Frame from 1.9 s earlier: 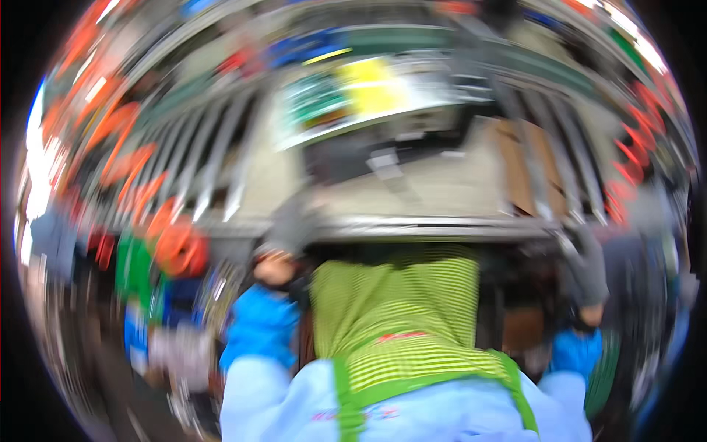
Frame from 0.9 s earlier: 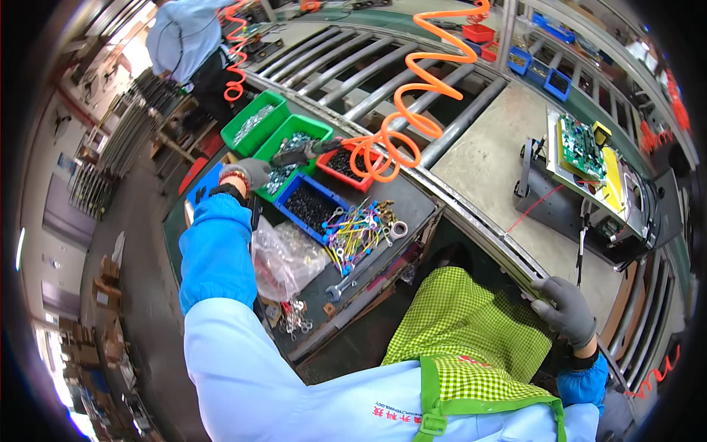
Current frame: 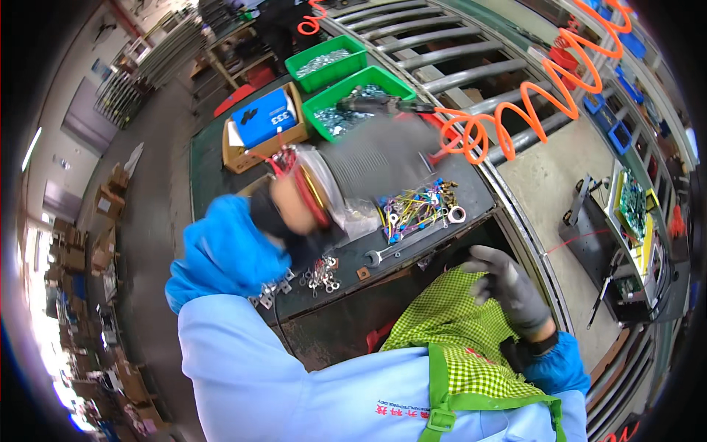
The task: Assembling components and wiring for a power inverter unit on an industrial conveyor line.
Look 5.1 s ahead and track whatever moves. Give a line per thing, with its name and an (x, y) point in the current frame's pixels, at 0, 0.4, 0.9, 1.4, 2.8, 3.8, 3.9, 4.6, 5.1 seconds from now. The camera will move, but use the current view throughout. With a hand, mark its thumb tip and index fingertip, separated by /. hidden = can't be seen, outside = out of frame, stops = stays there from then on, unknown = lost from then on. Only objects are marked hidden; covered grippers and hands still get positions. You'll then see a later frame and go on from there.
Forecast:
black busbar with silver ends: hidden hidden (240, 271) (354, 233) (586, 254) (577, 251) (578, 252) (581, 255) (585, 266)
left hand: (417, 168)/(430, 151) (287, 221)/(277, 210) (241, 237)/(232, 241) (349, 240)/(353, 222) (572, 215)/(566, 213) (579, 223)/(573, 222) (577, 226)/(570, 225) (581, 232)/(582, 228) (588, 252)/(591, 246)
right hand: (514, 263)/(477, 252) (484, 284)/(469, 280) (521, 297)/(507, 289) (514, 305)/(497, 294) (582, 265)/(583, 269) (587, 260)/(589, 252) (588, 262)/(591, 252) (594, 263)/(587, 256) (590, 269)/(588, 257)

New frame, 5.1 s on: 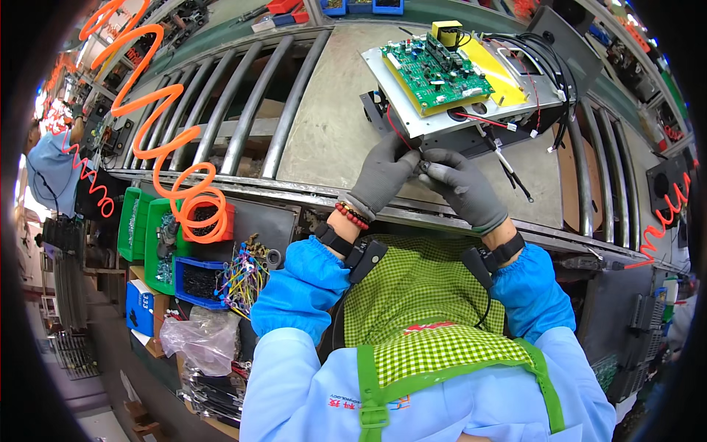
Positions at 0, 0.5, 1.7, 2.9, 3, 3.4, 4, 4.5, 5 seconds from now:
black busbar with silver ends: (429, 166) (429, 164) (435, 160) (433, 159) (432, 160) (420, 167) (407, 166) (408, 166) hidden
left hand: (417, 153)/(418, 140) (421, 146)/(419, 134) (422, 143)/(425, 131) (436, 149)/(437, 144) (438, 154)/(440, 144) (429, 148)/(429, 136) (410, 149)/(407, 125) (411, 147)/(409, 123) (420, 146)/(416, 132)
right hand: (435, 165)/(425, 153) (437, 163)/(428, 152) (456, 159)/(445, 150) (462, 151)/(453, 136) (457, 153)/(448, 136) (436, 166)/(430, 157) (418, 159)/(408, 157) (419, 163)/(408, 158) (418, 160)/(414, 153)

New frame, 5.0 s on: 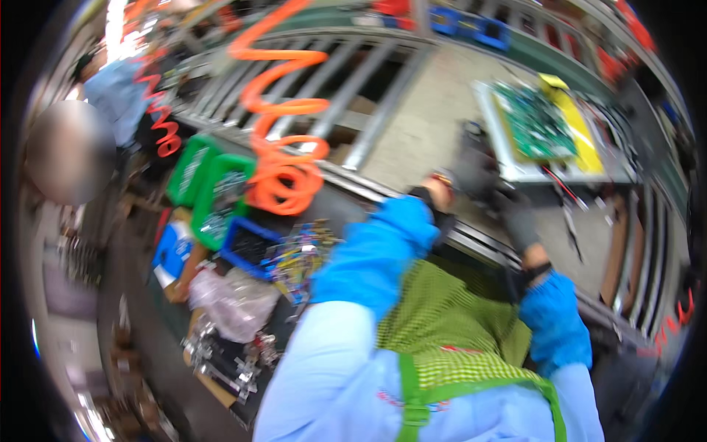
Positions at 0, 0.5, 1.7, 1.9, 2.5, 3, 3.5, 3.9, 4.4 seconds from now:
inverter chassis with green circuit board: (558, 144) (558, 144) (558, 144) (558, 144) (559, 146) (555, 144) (564, 153) (575, 156) (564, 156)
black busbar with silver ends: hidden hidden (485, 189) (483, 191) (524, 208) (514, 209) (510, 217) (501, 185) (501, 198)
left hand: (498, 182)/(497, 168) (501, 176)/(497, 173) (483, 174)/(483, 169) (472, 178)/(475, 173) (488, 199)/(487, 186) (486, 209)/(495, 167) (484, 207)/(492, 170) (476, 182)/(475, 139) (215, 245)/(206, 241)
right hand: (494, 195)/(491, 187) (498, 190)/(495, 196) (472, 201)/(474, 185) (479, 190)/(476, 193) (531, 203)/(537, 186) (521, 215)/(520, 205) (518, 228)/(523, 224) (537, 198)/(531, 180) (534, 193)/(538, 183)

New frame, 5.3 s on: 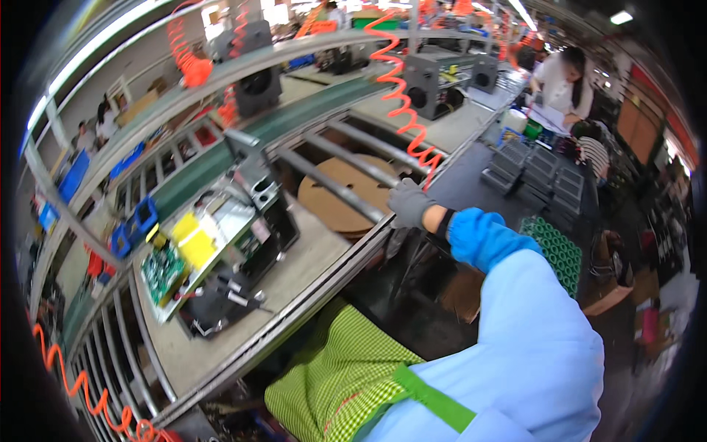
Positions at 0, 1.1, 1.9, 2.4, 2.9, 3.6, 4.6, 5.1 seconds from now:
gray pneumatic screwdriver with red bit: (398, 230) (359, 263) (311, 341) (321, 349) (333, 322) (317, 306) (284, 319) (270, 331)
left hand: (256, 379)/(247, 373) outside (207, 320)/(228, 318) (240, 330)/(251, 329) (240, 319)/(235, 307) (219, 294)/(215, 286) (227, 291)/(219, 287) (227, 287)/(222, 287)
right hand: (389, 221)/(388, 207) (375, 298)/(349, 292) (336, 361)/(330, 354) (343, 358)/(343, 363) (353, 333)/(349, 341) (331, 320)/(329, 324) (290, 334)/(295, 341) (272, 341)/(273, 350)

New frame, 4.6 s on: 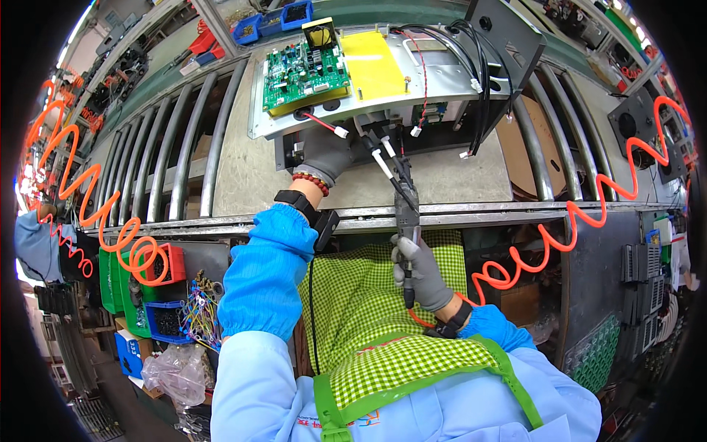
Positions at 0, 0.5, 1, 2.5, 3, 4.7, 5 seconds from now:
gray pneumatic screwdriver with red bit: (408, 221) (382, 219) (388, 219) (443, 216) (432, 215) (423, 256) (462, 204)
left hand: (357, 140)/(350, 130) (361, 137)/(354, 133) (361, 139)/(355, 135) (367, 138)/(355, 137) (369, 138)/(352, 128) (158, 317)/(156, 315) (135, 330)/(132, 329)
right hand: (401, 241)/(396, 247) (375, 233)/(363, 238) (377, 234)/(372, 239) (467, 217)/(435, 238) (451, 217)/(422, 237) (444, 291)/(445, 274) (482, 225)/(485, 212)

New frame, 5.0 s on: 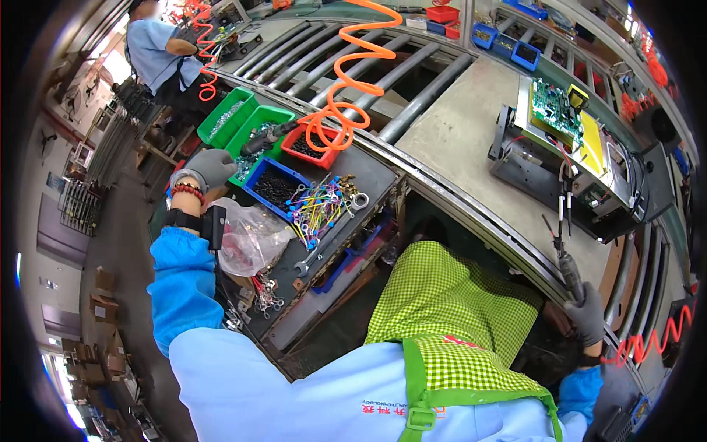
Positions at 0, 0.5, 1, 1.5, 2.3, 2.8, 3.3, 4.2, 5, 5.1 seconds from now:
inverter chassis with green circuit board: (574, 155) (574, 155) (574, 155) (574, 155) (561, 152) (558, 154) (552, 152) (557, 155) stops
gray pneumatic screwdriver with red bit: (571, 278) (583, 256) stops
black pneumatic driver with green band: (266, 138) (266, 137) (326, 149) (455, 255) (531, 233) (519, 224) (514, 220) (507, 212) stops
left hand: (234, 167)/(229, 164) (261, 145)/(258, 139) (289, 135)/(302, 120) (412, 245)/(438, 226) (489, 134)/(493, 125) (498, 134)/(496, 128) (487, 127)/(490, 120) (497, 134)/(494, 133) stops
right hand: (573, 303)/(579, 296) (591, 282)/(606, 263) (489, 279)/(487, 262) (515, 281)/(500, 263) (521, 244)/(514, 248) (512, 223)/(507, 221) (508, 214)/(503, 216) (502, 206)/(496, 208) stops

